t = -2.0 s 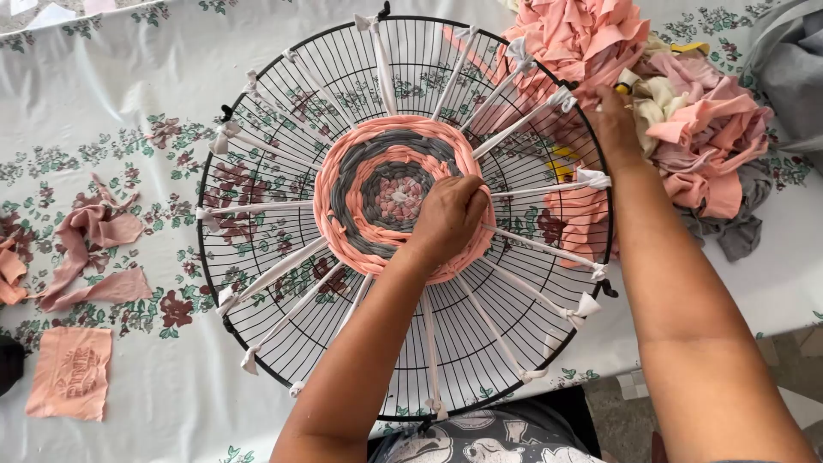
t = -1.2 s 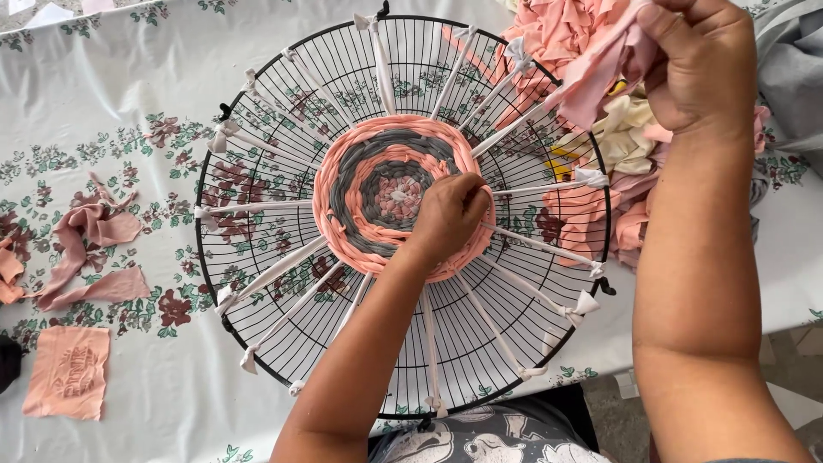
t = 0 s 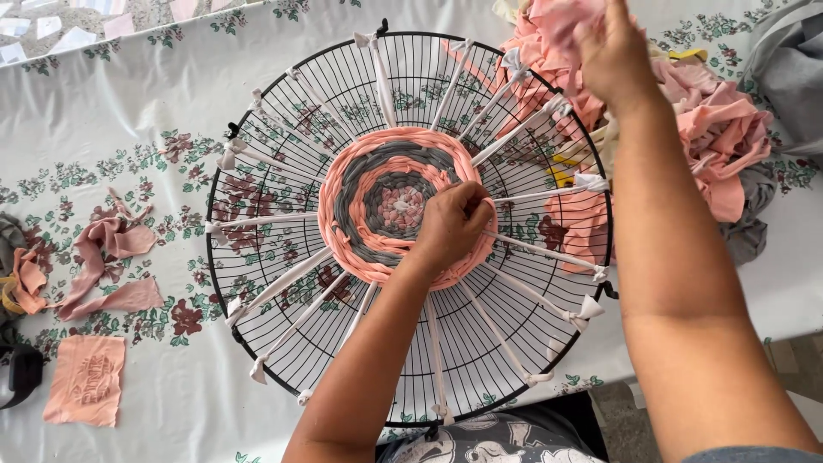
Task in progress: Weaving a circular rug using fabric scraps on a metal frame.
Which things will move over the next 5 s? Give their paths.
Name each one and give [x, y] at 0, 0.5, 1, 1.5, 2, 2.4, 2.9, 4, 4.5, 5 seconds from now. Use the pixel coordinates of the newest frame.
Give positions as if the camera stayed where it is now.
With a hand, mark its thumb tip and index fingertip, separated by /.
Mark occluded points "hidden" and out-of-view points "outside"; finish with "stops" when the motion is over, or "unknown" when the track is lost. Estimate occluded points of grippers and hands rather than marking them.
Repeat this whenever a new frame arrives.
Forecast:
short mauve-pink fabric scrap: [566, 28] [553, 43] [553, 43] hidden hidden hidden hidden hidden hidden hidden
long mauve-pink fabric strip: [688, 81] [690, 82] [627, 110] [575, 152] [547, 184] [538, 203] [539, 180] [475, 199] [586, 172] [553, 189]
left hand: [486, 206]/[485, 202] [486, 207]/[485, 203] [479, 196]/[483, 179] [492, 192]/[489, 194] [496, 195]/[504, 202] [516, 202]/[498, 185] [481, 173]/[504, 177] [486, 183]/[483, 155] [432, 149]/[423, 121] [400, 135]/[374, 127]
right hand: [585, 30]/outside [647, 93]/[640, 101] [533, 121]/[522, 108] [505, 208]/[480, 162] [562, 175]/[566, 137] [543, 149]/[550, 163] [585, 165]/[584, 125] [489, 165]/[496, 174] [440, 151]/[442, 143] [435, 198]/[451, 220]

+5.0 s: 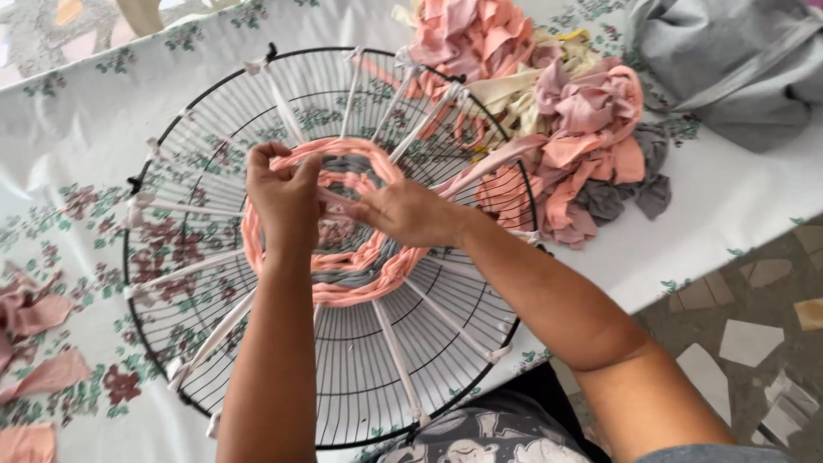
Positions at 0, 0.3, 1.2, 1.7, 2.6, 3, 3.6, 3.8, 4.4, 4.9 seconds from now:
long mauve-pink fabric strip: [457, 184] [325, 195] [449, 199] [455, 202] [468, 167] [456, 225] [456, 231] [444, 217] [422, 168] [413, 150]
left hand: [311, 155]/[282, 151] [219, 171]/[186, 164] [436, 224]/[405, 240] [368, 274]/[347, 284] [469, 175]/[449, 211] [417, 300]/[399, 329] [376, 347]/[350, 382] [351, 310]/[352, 341] [422, 171]/[416, 170] [315, 147]/[314, 165]
right hand: [352, 212]/[377, 229] [411, 183]/[430, 206] [453, 163]/[489, 185] [522, 108]/[551, 137] [466, 117]/[496, 146] [500, 114]/[513, 139] [548, 86]/[537, 99] [540, 87]/[529, 105] [457, 156]/[439, 133] [471, 112]/[456, 94]

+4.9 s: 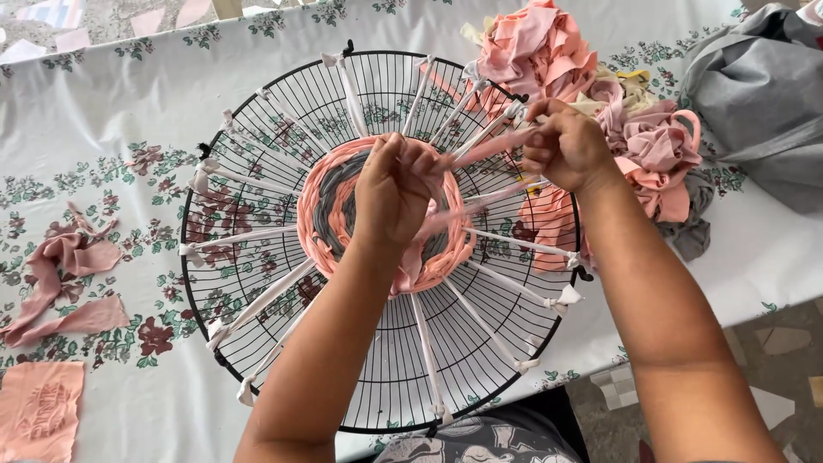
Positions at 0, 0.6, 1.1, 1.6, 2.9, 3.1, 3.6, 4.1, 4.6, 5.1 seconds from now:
long mauve-pink fabric strip: [481, 154] [494, 210] [472, 216] [450, 221] [376, 163] [381, 162] [401, 247] [380, 216] stops
left hand: [395, 136]/[390, 153] [455, 232]/[437, 256] [412, 219]/[414, 216] [398, 146]/[399, 158] [364, 111]/[384, 86] [373, 113]/[389, 90] [460, 185]/[460, 175] [469, 192]/[465, 185] [460, 197]/[468, 181] [466, 204]/[475, 184]
right hand: [541, 127]/[529, 108] [548, 89]/[539, 84] [511, 127]/[510, 128] [483, 166]/[485, 198] [480, 221]/[479, 219] [491, 195]/[479, 182] [487, 186]/[485, 181] [483, 186]/[484, 180] [480, 188]/[479, 180] [479, 195]/[480, 180]

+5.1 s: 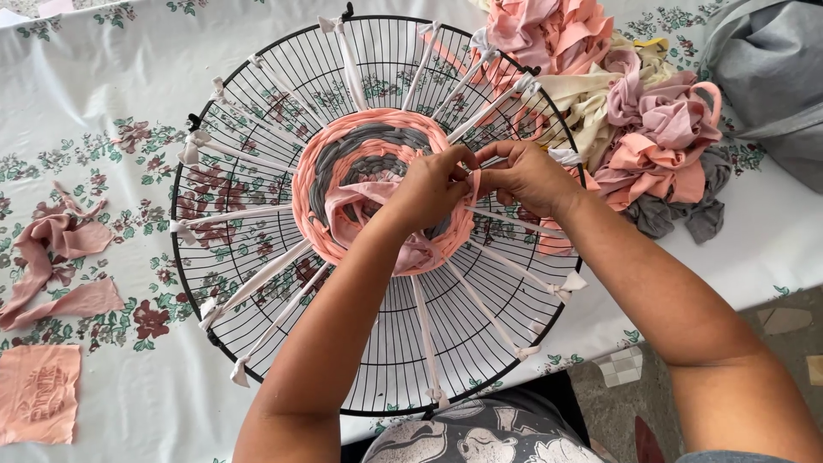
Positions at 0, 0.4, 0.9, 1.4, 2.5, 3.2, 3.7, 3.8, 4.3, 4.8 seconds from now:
long mauve-pink fabric strip: [370, 201] [370, 201] [442, 168] [434, 160] [496, 130] [454, 136] [477, 104] [478, 79] [448, 115] [462, 85]
left hand: [464, 188]/[473, 168] [470, 181]/[469, 150] [375, 163]/[381, 141] [260, 143]/[270, 133] [456, 121]/[450, 115] [406, 106]/[424, 106] [463, 148]/[443, 83] [488, 133]/[475, 97] [408, 40]/[416, 49] [472, 92]/[485, 106]
right hand: [477, 179]/[478, 163] [485, 174]/[487, 152] [553, 133]/[542, 135] [631, 63]/[629, 49] [515, 100]/[507, 54] [470, 125]/[469, 121] [543, 22]/[532, 0] [529, 24]/[513, 17] [473, 91]/[459, 134] [496, 86]/[470, 99]

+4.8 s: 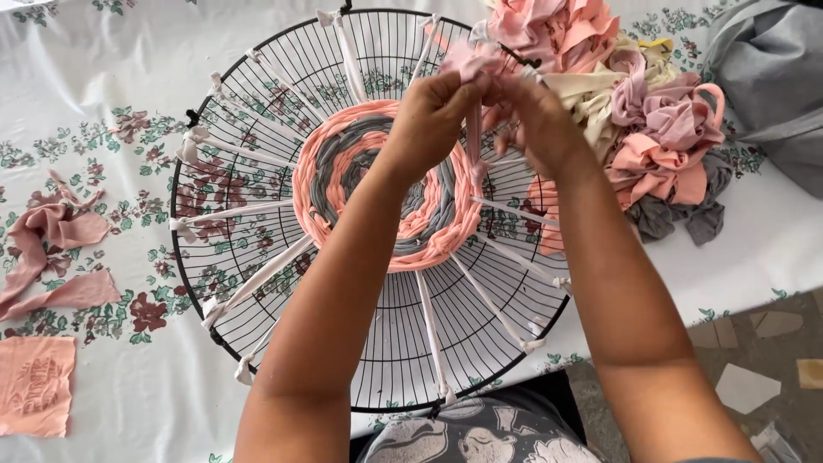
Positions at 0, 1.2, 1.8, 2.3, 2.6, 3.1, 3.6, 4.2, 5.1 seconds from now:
long mauve-pink fabric strip: [475, 75] [481, 102] [452, 95] [453, 91] [453, 93] [464, 92] [491, 79] [501, 75] [519, 157]
left hand: [485, 82]/[497, 97] [481, 197]/[484, 163] [477, 154]/[478, 167] [477, 167]/[473, 182] [479, 170]/[474, 184] [487, 191]/[484, 198] [499, 203]/[489, 218] [495, 121]/[495, 121] [513, 222]/[496, 243]
right hand: [510, 76]/[482, 90] [520, 62]/[512, 70] [488, 65]/[479, 79] [488, 71]/[489, 83] [495, 64]/[501, 81] [512, 59]/[523, 70] [555, 23]/[548, 45] outside/[530, 2] outside/[557, 19]

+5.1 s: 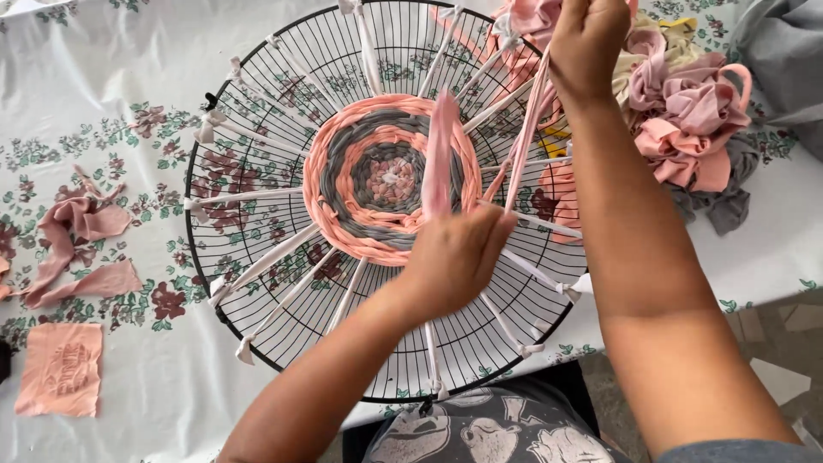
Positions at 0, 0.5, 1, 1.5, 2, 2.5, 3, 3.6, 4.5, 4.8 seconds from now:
long mauve-pink fabric strip: [521, 154] [426, 154] [487, 107] [452, 139] [482, 146] [486, 141] [484, 134] [482, 130] [475, 124] [483, 134]
left hand: [510, 223]/[494, 244] [265, 245]/[287, 275] [489, 180]/[493, 197] [482, 138]/[473, 149] [488, 194]/[477, 197] [477, 196]/[475, 198] [505, 195]/[501, 184] [503, 186]/[507, 183] [509, 178]/[506, 171] [490, 165]/[491, 162]
right hand: outside/[564, 7] [627, 6]/[607, 26] outside/[497, 10] [472, 168]/[465, 158] [493, 117]/[493, 115] [495, 102]/[479, 90] [494, 88]/[480, 76] [478, 95]/[461, 81] [467, 106]/[445, 88] [469, 110]/[452, 99]

